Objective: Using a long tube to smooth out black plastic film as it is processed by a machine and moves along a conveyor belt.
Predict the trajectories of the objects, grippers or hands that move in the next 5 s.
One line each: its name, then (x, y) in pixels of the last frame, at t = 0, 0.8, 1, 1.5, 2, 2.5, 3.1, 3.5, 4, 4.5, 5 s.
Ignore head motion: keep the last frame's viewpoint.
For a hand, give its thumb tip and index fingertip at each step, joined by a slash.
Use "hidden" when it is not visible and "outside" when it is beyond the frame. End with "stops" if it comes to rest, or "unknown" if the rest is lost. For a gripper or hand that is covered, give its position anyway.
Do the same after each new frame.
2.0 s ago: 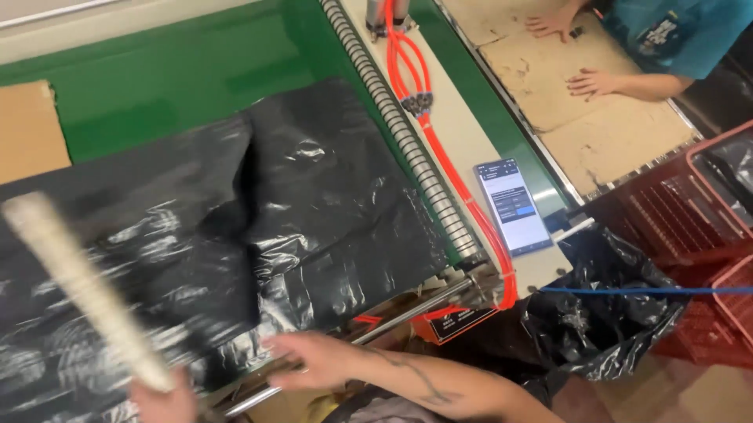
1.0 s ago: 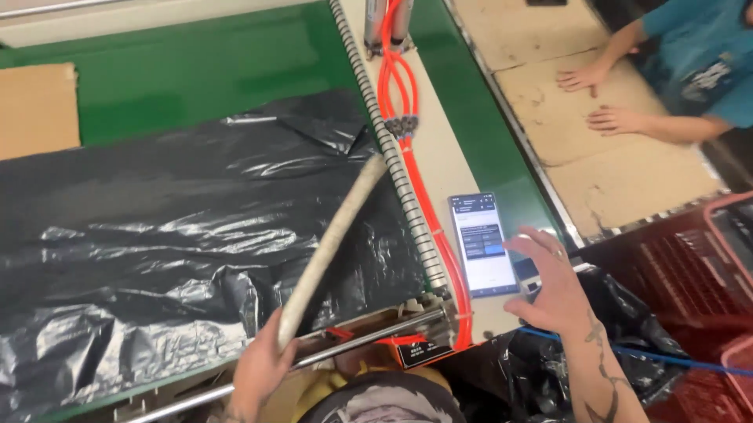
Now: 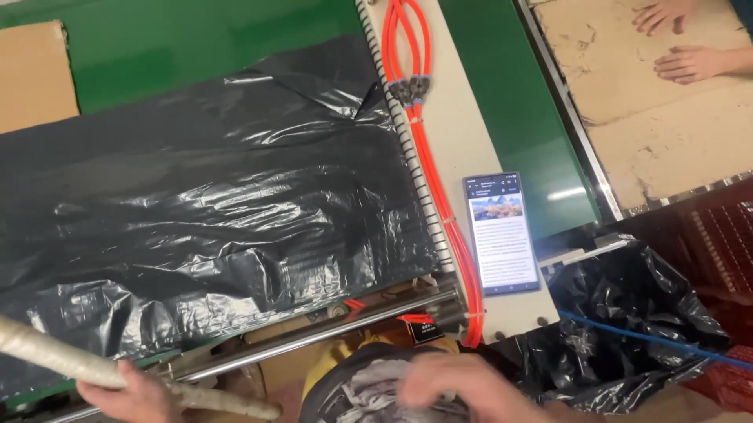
long cream-colored tube: (100, 371) (96, 357) (109, 363) (118, 344) (108, 335) (79, 394) (294, 294) (332, 267) (158, 300) (136, 351) (121, 378)
left hand: (122, 361)/(81, 373) (120, 356)/(83, 359) (133, 359)/(100, 368) (167, 353)/(130, 368) (156, 354)/(115, 362) (88, 376)/(60, 398) (308, 297)/(283, 278) (332, 301)/(314, 273) (204, 334)/(177, 325) (165, 350)/(132, 360) (140, 366)/(104, 388)
right hand: outside/(411, 398) (339, 339)/(343, 316) (347, 331)/(352, 313) (352, 325)/(358, 313) (337, 324)/(344, 298) (309, 340)/(313, 326) (314, 307)/(324, 262) (418, 398)/(422, 379) (518, 313)/(519, 225) (529, 316)/(527, 231) (532, 380)/(539, 305)

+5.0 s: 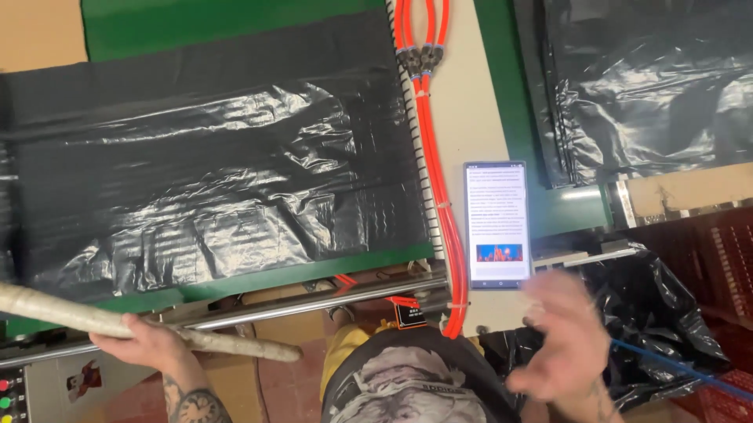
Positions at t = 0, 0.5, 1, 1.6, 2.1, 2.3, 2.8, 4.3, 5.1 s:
long cream-colored tube: (108, 325) (244, 250) (309, 231) (133, 321) (226, 267) (300, 247) (318, 224) (308, 231) hidden
left hand: (127, 316)/(92, 333) (262, 271)/(231, 255) (310, 275)/(289, 246) (147, 311)/(113, 330) (241, 273)/(215, 262) (307, 272)/(285, 246) (321, 267)/(299, 238) (307, 270)/(292, 240) unknown
right hand: (502, 381)/(521, 306) (293, 310)/(302, 268) (503, 321)/(523, 274) (526, 298)/(543, 208) (534, 308)/(546, 228) (526, 312)/(526, 227) (504, 306)/(528, 210) (326, 266)/(337, 261) (307, 284)/(327, 255)

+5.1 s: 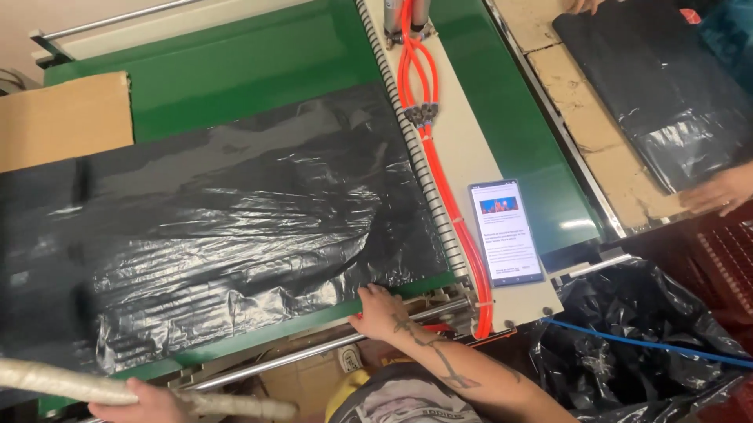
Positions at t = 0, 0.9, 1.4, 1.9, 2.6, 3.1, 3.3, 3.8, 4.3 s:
long cream-colored tube: hidden (355, 262) (181, 298) (131, 337) (343, 267) (179, 328) (167, 353) (285, 286) (365, 254)
right hand: (347, 316)/(360, 290) (362, 315)/(364, 311) (351, 313)/(361, 288) (515, 315)/(539, 255) (539, 299)/(535, 230) (525, 289)/(525, 217) (528, 287)/(533, 213) (548, 304)/(547, 242) (392, 383)/(392, 370)

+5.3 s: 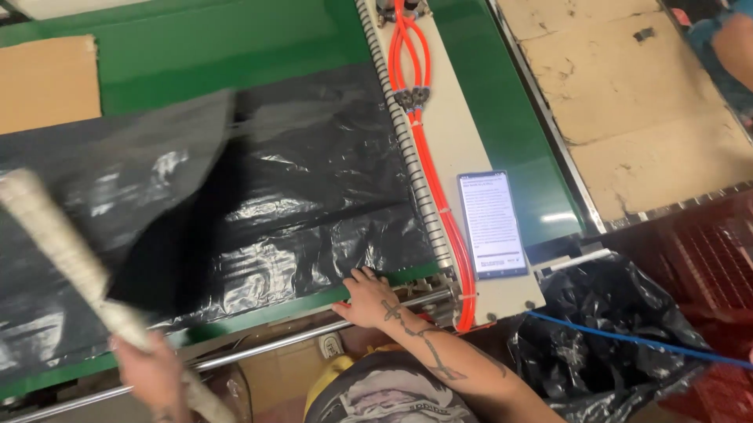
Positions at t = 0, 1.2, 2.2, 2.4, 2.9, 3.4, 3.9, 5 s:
long cream-colored tube: (112, 308) (104, 361) (341, 249) (309, 246) (111, 349) (162, 302) (319, 275) (123, 348)
left hand: (156, 333)/(126, 335) (117, 355)/(75, 373) (346, 282)/(328, 256) (317, 290)/(296, 264) (135, 347)/(95, 357) (191, 321)/(155, 318) (321, 301)/(312, 271) (151, 347)/(111, 364)
right hand: (332, 305)/(345, 278) (333, 303)/(348, 283) (348, 305)/(350, 287) (339, 299)/(348, 276) (330, 304)/(344, 286) (332, 303)/(345, 286) (335, 304)/(346, 287) (362, 360)/(364, 359)

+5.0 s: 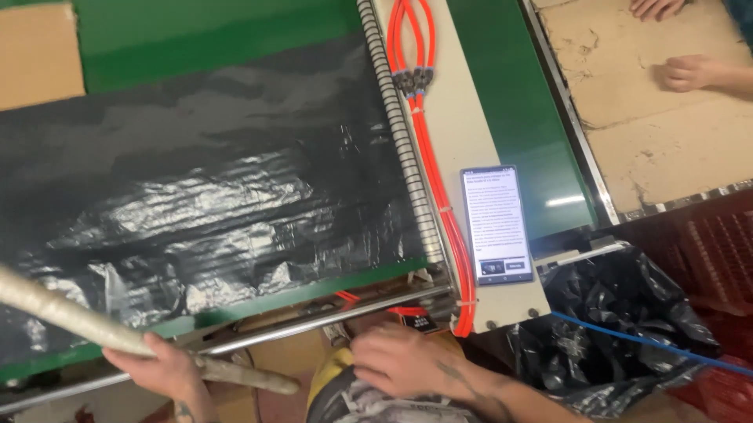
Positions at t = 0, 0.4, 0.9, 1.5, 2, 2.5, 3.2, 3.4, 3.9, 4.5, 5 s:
long cream-colored tube: (118, 337) (125, 333) (123, 327) (125, 323) (119, 334) (263, 275) (308, 268) (213, 274) (97, 356) (96, 352) (252, 291)
left hand: (146, 336)/(106, 353) (150, 333)/(110, 347) (161, 334)/(122, 349) (168, 330)/(130, 347) (161, 334)/(124, 354) (276, 291)/(250, 276) (310, 293)/(293, 262) (223, 310)/(200, 288) (101, 344)/(59, 364) (98, 344)/(58, 362) (264, 299)/(244, 290)
right hand: (358, 364)/(360, 361) (521, 301)/(526, 246) (516, 291)/(521, 228) (515, 288)/(522, 210) (521, 285)/(526, 215) (533, 283)/(541, 219) (339, 339)/(346, 323) (331, 298)/(344, 278) (319, 295)/(337, 269) (327, 291)/(342, 270) (331, 294)/(346, 271)

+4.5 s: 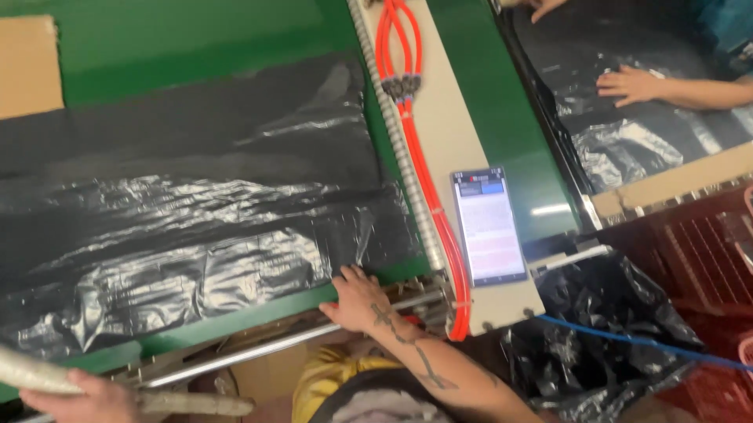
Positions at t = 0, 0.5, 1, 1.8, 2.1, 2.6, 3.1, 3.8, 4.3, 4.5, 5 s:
long cream-colored tube: (65, 383) (240, 309) (317, 265) (69, 367) (205, 294) (294, 278) (82, 348) (192, 304) (305, 275) (237, 271) (48, 381)
left hand: (67, 373)/(21, 396) (253, 317)/(231, 308) (316, 304)/(298, 272) (95, 362)/(49, 383) (220, 324)/(195, 308) (295, 313)/(278, 281) (124, 362)/(80, 366) (210, 328)/(178, 314) (305, 309)/(288, 277) (251, 311)/(224, 288) (86, 377)/(42, 403)

